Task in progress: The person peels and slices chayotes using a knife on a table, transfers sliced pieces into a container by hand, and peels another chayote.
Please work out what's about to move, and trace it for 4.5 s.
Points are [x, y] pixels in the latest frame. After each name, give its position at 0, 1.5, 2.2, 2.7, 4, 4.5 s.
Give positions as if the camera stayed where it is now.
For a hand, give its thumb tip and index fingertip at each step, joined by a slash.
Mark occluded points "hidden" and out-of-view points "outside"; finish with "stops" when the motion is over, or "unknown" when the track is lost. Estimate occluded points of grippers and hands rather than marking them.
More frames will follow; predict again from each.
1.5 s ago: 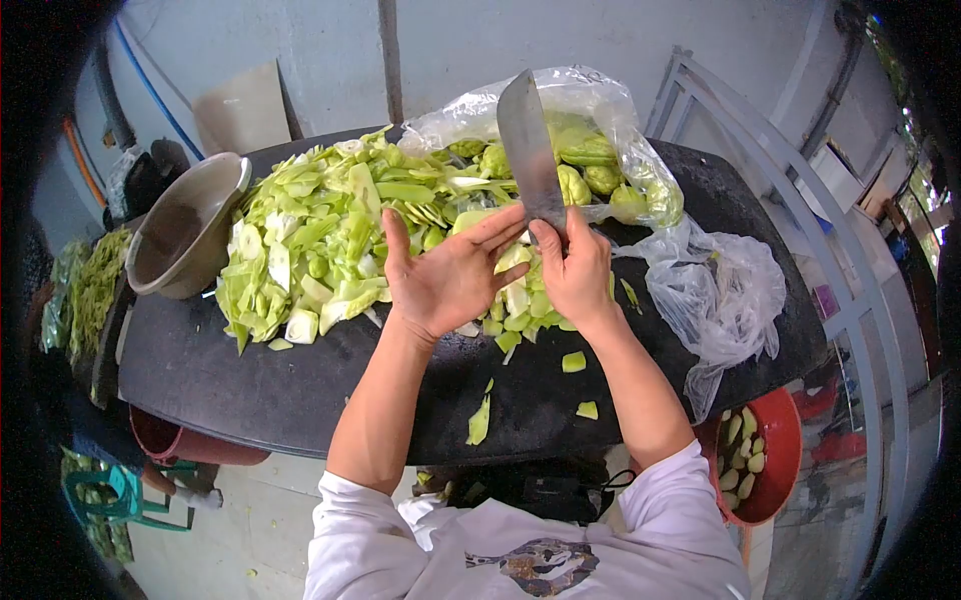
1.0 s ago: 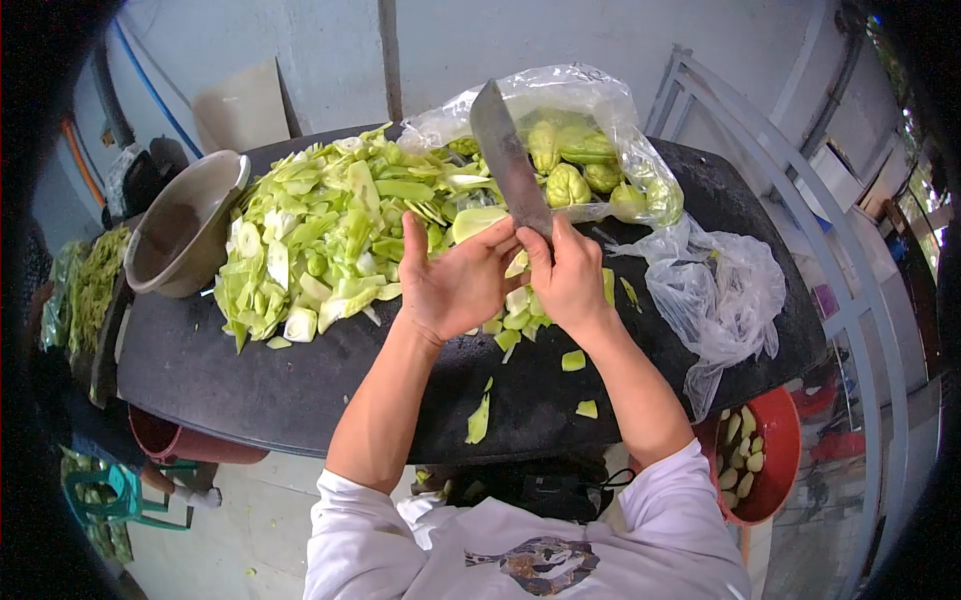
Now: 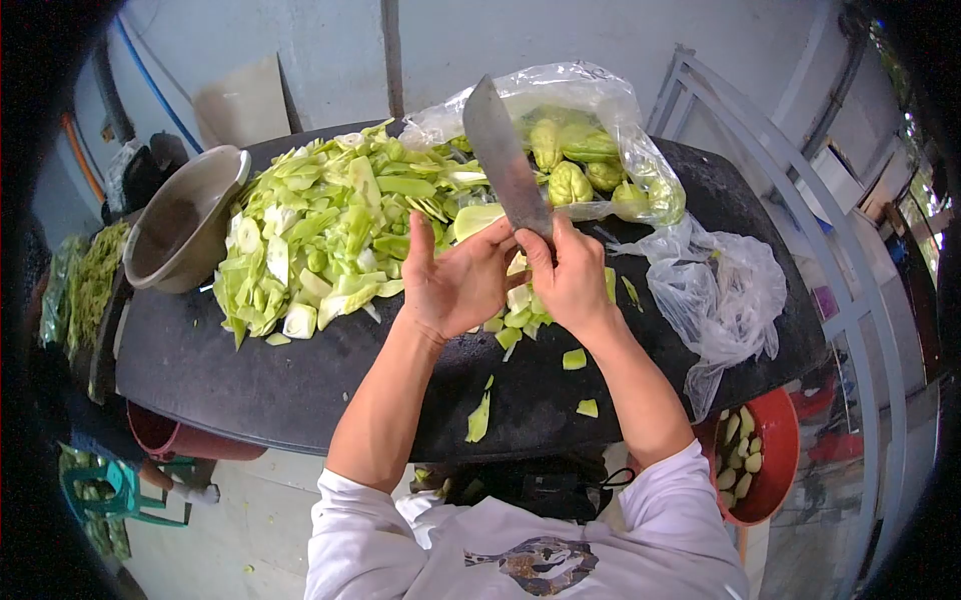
large knife with red handle: [510, 172] [551, 184] [570, 186] [575, 182] [441, 261] [435, 257]
left hand: [398, 212]/[543, 208] [427, 207]/[534, 192] [462, 222]/[537, 191] [401, 202]/[515, 175] [328, 249]/[380, 162] [372, 259]/[368, 167]
right hand: [522, 232]/[534, 217] [505, 255]/[526, 213] [518, 247]/[542, 211] [520, 248]/[545, 218] [446, 295]/[471, 313] [448, 298]/[463, 318]

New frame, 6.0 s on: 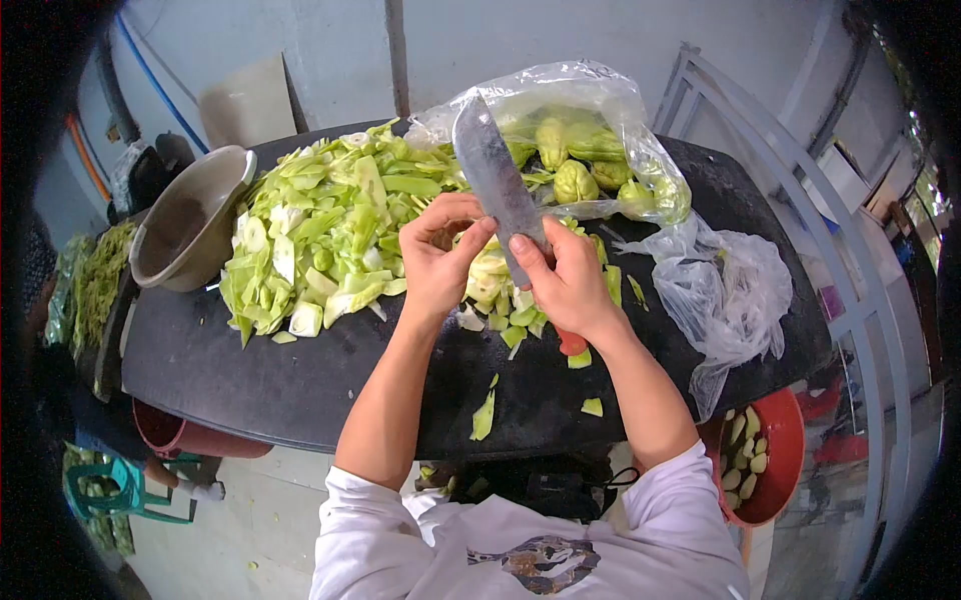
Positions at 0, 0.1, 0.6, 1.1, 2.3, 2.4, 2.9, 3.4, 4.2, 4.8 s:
large knife with red handle: [506, 198] [506, 199] [612, 182] [616, 196] [625, 180] [626, 181] [647, 180] [679, 193] [638, 182] [535, 200]
pale peeled chayote piece: hidden hidden [506, 221] [524, 203] [796, 426] [765, 441] hidden hidden hidden hidden
whole green chayote: [518, 153] [518, 153] [518, 153] [518, 153] [518, 153] [518, 153] [518, 153] [527, 141] [530, 147] [473, 261]
left hand: [493, 226]/[489, 213] [483, 219]/[483, 216] [500, 249]/[483, 198] [512, 230]/[491, 185] [759, 449]/[767, 432] [752, 452]/[761, 434] [826, 366]/[831, 339] [535, 142]/[531, 137] [538, 174]/[528, 137] [475, 310]/[459, 221]
right hand: [512, 240]/[521, 246] [518, 239]/[533, 245] [612, 204]/[615, 215] [620, 217]/[625, 216] [625, 209]/[628, 215] [629, 211]/[632, 216] [648, 206]/[651, 209] [676, 205]/[678, 218] [636, 204]/[631, 203] [519, 284]/[540, 257]

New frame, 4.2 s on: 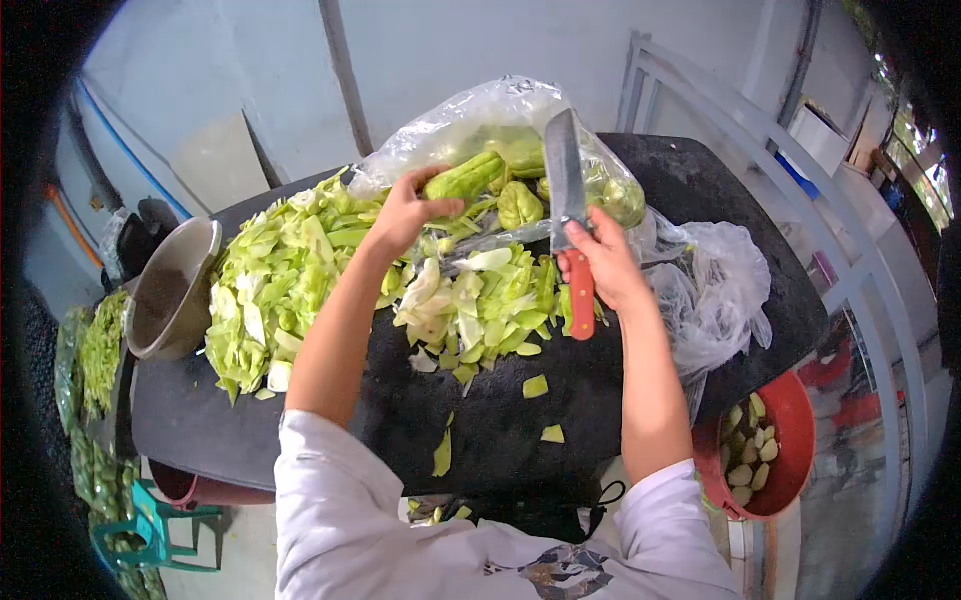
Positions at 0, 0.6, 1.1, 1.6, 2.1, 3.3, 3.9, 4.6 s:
large knife with red handle: [568, 198] [442, 247] [429, 258] [400, 292] [441, 266] [397, 281] [381, 303] [364, 328]
whole green chayote: [464, 178] [413, 307] [423, 315] [384, 296] [386, 297] [415, 336] stops
left hand: [462, 210]/[454, 172] [403, 362]/[376, 280] [412, 355]/[378, 294] [401, 319]/[354, 276] [336, 288]/[378, 279] [368, 313]/[399, 289] [360, 315]/[400, 302] [355, 316]/[397, 303]
right hand: [567, 222]/[565, 220] [433, 335]/[462, 300] [426, 352]/[456, 310] [416, 349]/[449, 328] [463, 277]/[474, 326] [395, 393]/[410, 309] [388, 401]/[428, 337] [383, 385]/[425, 339]

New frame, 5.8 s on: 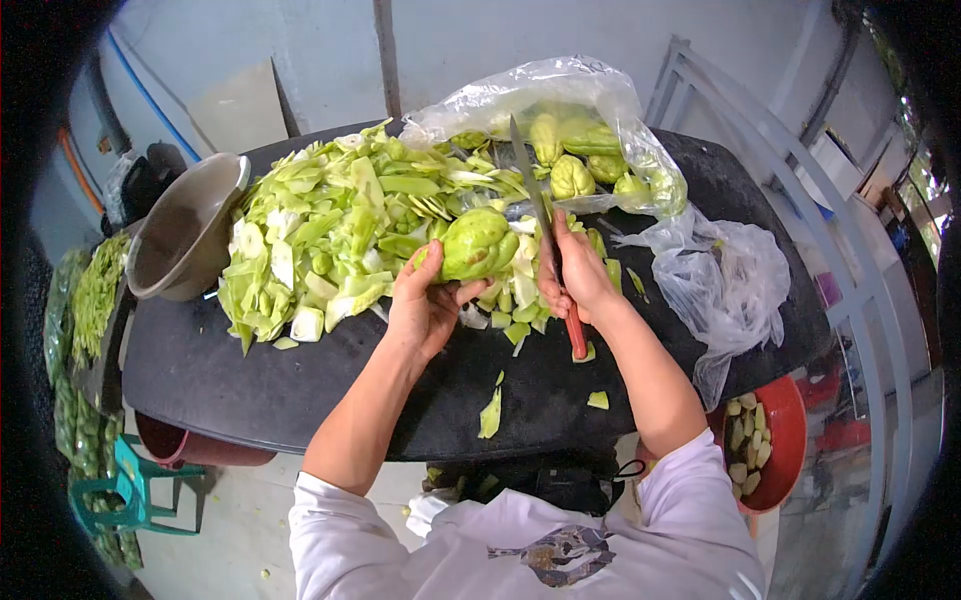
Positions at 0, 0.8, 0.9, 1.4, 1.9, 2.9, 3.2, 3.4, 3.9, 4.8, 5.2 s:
large knife with red handle: [541, 213] [534, 189] [534, 189] [526, 195] [506, 199] [537, 208] [535, 204] [538, 205] [542, 175] [509, 188] [499, 187]
whole green chayote: [471, 246] [487, 252] [487, 253] [488, 256] [483, 255] [431, 243] [450, 263] [464, 258] [476, 250] [472, 289] [471, 284]
left hand: [431, 240]/[458, 234] [444, 247]/[468, 242] [443, 246]/[467, 241] [445, 251]/[465, 245] [443, 254]/[468, 243] [391, 229]/[436, 222] [416, 229]/[459, 236] [444, 223]/[483, 237] [454, 213]/[497, 222] [467, 267]/[506, 259] [468, 258]/[509, 251]
right hand: [561, 209]/[553, 271] [496, 285]/[537, 242] [495, 286]/[539, 242] [494, 291]/[541, 242] [487, 289]/[536, 263] [564, 205]/[556, 270] [552, 214]/[543, 252] [537, 242]/[535, 238] [533, 226]/[536, 214] [497, 292]/[523, 222] [492, 291]/[535, 241]

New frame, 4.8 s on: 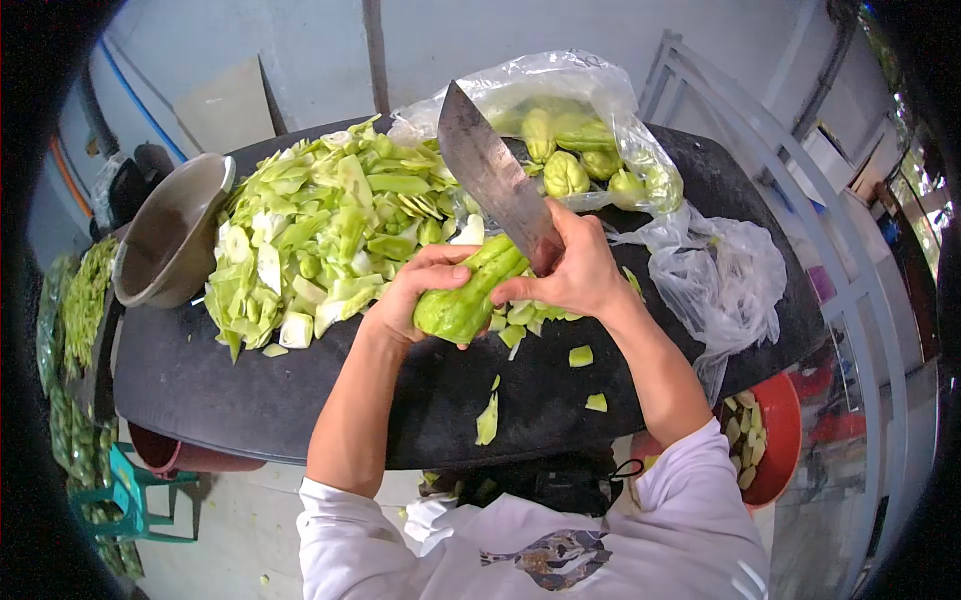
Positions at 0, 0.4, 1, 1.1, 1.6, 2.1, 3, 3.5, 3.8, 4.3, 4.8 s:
large knife with red handle: [505, 187] [494, 187] [502, 175] [494, 179] [470, 213] [446, 243] [529, 192] [535, 183] [535, 182] [515, 188] [505, 193]
whole green chayote: [467, 294] [466, 289] [464, 281] [465, 281] [462, 282] [460, 276] [455, 252] [473, 284] stops
left hand: [462, 272]/[502, 261] [463, 263]/[505, 253] [463, 248]/[499, 244] [464, 250]/[499, 243] [456, 250]/[484, 237] [437, 235]/[475, 232] [432, 221]/[469, 226] [454, 257]/[502, 253] [456, 268]/[504, 263] stops
right hand: [493, 298]/[519, 222] [488, 296]/[532, 243] [487, 310]/[536, 233] [485, 313]/[531, 235] [472, 327]/[503, 251] [469, 310]/[488, 272] [526, 223]/[522, 233] [506, 287]/[522, 222] [506, 295]/[527, 221] [498, 294]/[524, 245] [494, 300]/[529, 243]

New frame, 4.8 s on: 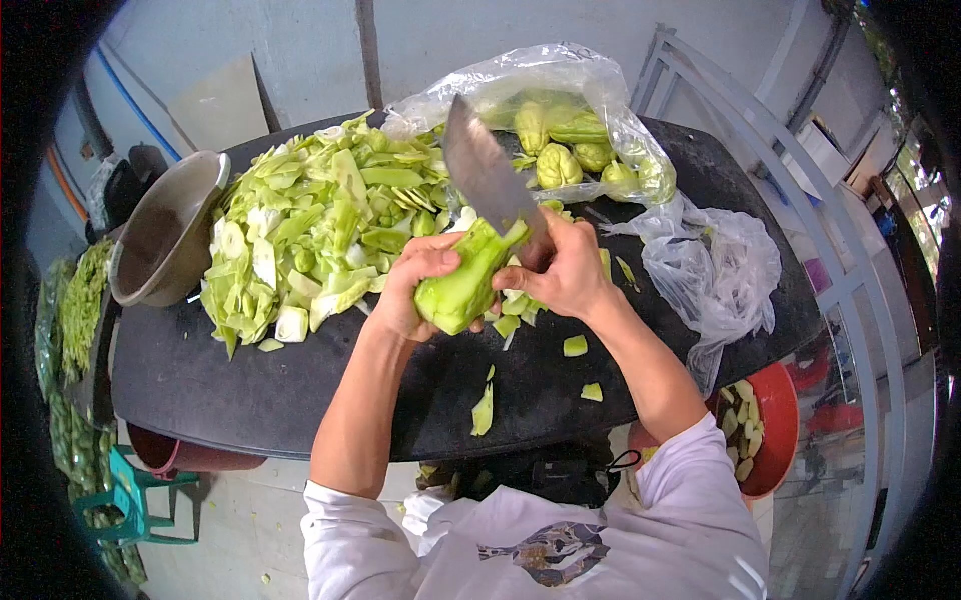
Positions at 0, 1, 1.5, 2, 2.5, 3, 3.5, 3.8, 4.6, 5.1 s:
large knife with red handle: [497, 183] [467, 209] [451, 219] [428, 252] [522, 179] [523, 173] [507, 179] [499, 181] [468, 209] [461, 206]
whole green chayote: [466, 279] [459, 278] [457, 268] [460, 235] [451, 242] [467, 270] [465, 274] [465, 274] [457, 271] [458, 270]
left hand: [454, 257]/[498, 246] [447, 246]/[483, 232] [436, 241]/[460, 232] [421, 228]/[450, 224] [423, 216]/[470, 215] [439, 244]/[487, 235] [446, 255]/[486, 235] [445, 250]/[483, 230] [445, 244]/[481, 226] [439, 239]/[469, 221]
right hand: [487, 289]/[522, 233] [469, 327]/[494, 259] [462, 315]/[488, 251] [461, 307]/[489, 272] [534, 198]/[530, 239] [497, 276]/[519, 223] [490, 291]/[522, 233] [484, 300]/[516, 237] [470, 321]/[501, 263] [463, 328]/[499, 250]

